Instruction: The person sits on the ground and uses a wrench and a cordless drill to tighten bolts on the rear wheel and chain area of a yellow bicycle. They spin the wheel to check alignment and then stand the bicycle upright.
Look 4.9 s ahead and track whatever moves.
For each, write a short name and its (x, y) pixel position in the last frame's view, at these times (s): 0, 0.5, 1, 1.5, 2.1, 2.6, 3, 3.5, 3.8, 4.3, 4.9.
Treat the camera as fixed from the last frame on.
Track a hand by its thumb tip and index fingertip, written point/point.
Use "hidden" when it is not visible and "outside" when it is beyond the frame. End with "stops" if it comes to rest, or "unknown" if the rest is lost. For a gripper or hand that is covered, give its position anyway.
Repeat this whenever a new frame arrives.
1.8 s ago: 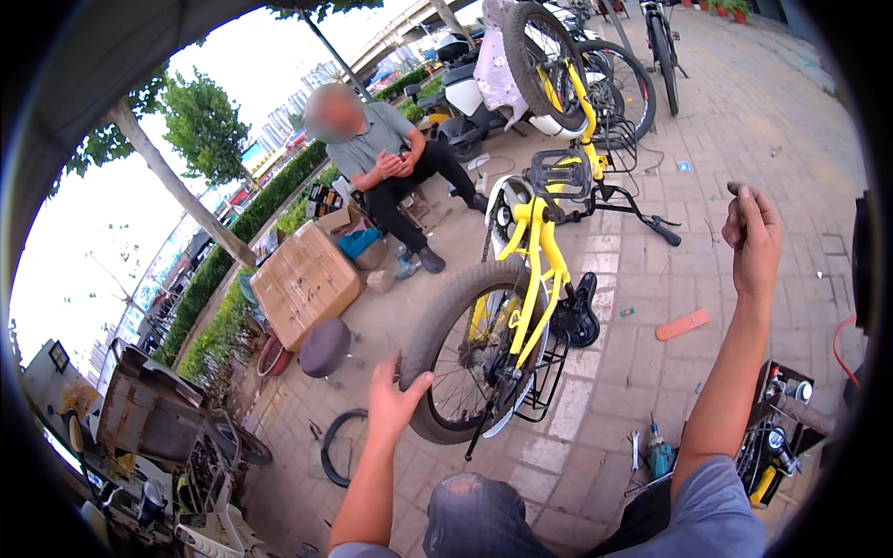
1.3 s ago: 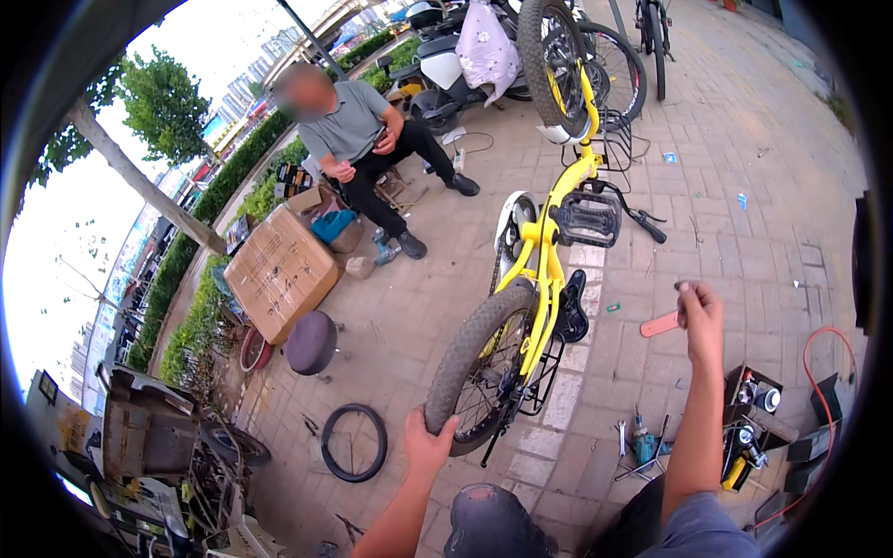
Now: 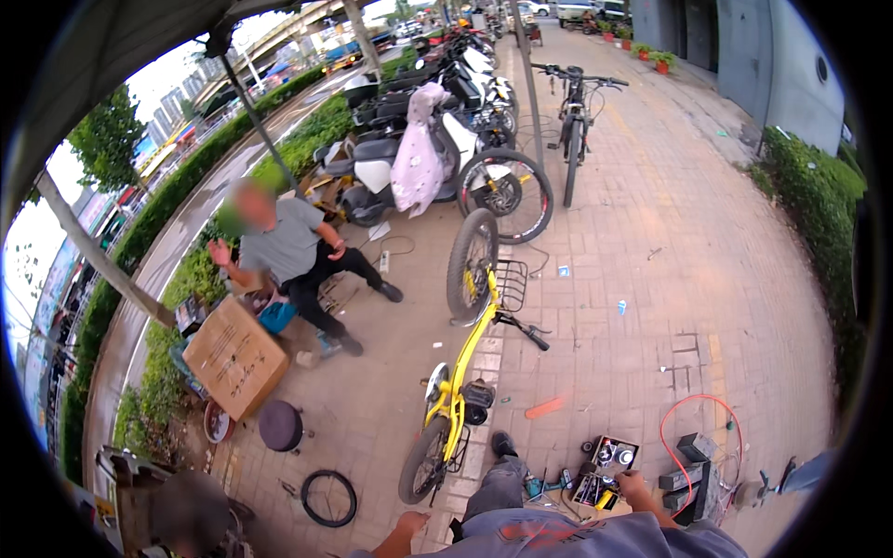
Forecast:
yellow bicycle: (458, 377) (458, 377) (458, 377) (458, 377) (458, 377) (458, 377) (458, 377) (473, 392) (465, 379) (470, 375) (448, 380)
left hand: (431, 518)/(424, 522) (459, 371)/(456, 375) (519, 302)/(516, 304) (604, 258)/(600, 260) (637, 258)/(635, 261) (609, 270)/(608, 274) (465, 426)/(465, 430) (472, 465)/(468, 477) (478, 440)/(470, 453) (469, 454)/(464, 464) (485, 430)/(479, 437)
right hand: (618, 477)/(617, 480) (693, 446)/(689, 456) (657, 414)/(660, 424) (658, 360)/(658, 370) (677, 375)/(675, 386) (669, 418)/(666, 428) (679, 369)/(680, 378) (636, 325)/(639, 331) (615, 331)/(618, 335) (577, 322)/(580, 325) (527, 337)/(530, 329)

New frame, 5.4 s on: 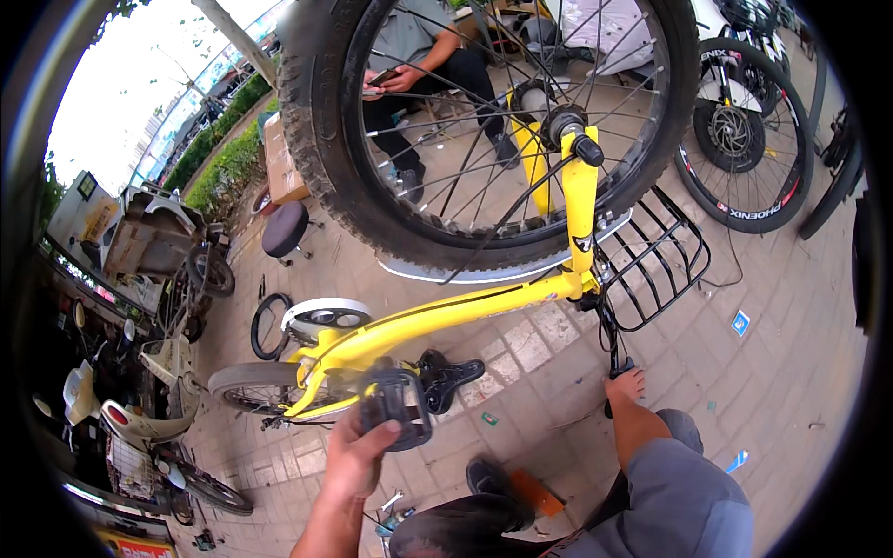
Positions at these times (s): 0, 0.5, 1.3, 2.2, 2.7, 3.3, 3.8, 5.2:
yellow bicycle: (419, 321) (458, 320) (407, 324) (435, 351) (394, 317) (293, 303) (251, 287) (323, 343)
left hand: (393, 428)/(388, 400) (350, 441)/(349, 435) (256, 426)/(253, 406) (363, 437)/(345, 434) (412, 434)/(388, 430) (322, 512)/(325, 510) (236, 353)/(258, 371) (293, 389)/(292, 391)
right hand: (602, 381)/(638, 369) (602, 400)/(635, 387) (605, 399)/(633, 387) (608, 397)/(635, 388) (529, 453)/(540, 433) (379, 62)/(473, 66) (422, 110)/(609, 42) outside

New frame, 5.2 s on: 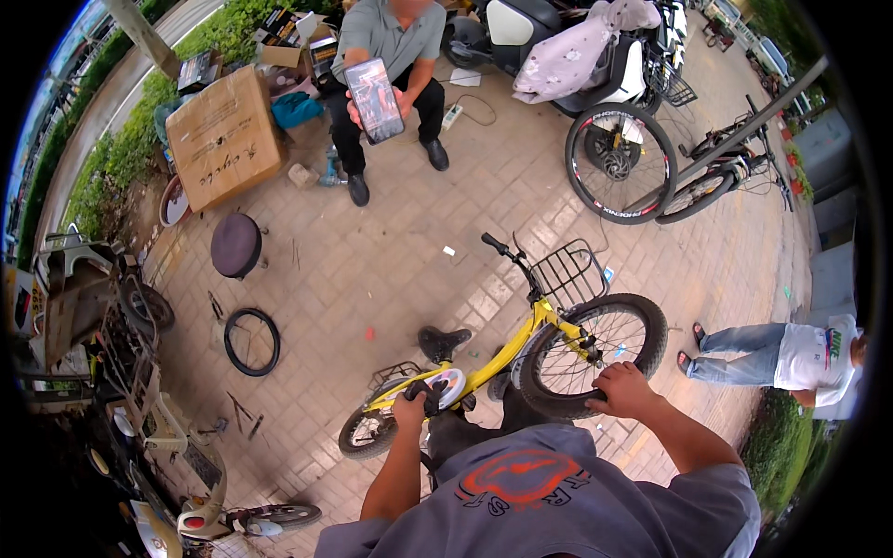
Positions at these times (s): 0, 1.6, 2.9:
yellow bicycle: (491, 367) (495, 349) (571, 311)
left hand: (423, 394)/(411, 396) (406, 364)/(418, 372) (478, 313)/(489, 322)
right hand: (590, 403)/(601, 388) (662, 304)/(643, 315) (741, 328)/(724, 321)

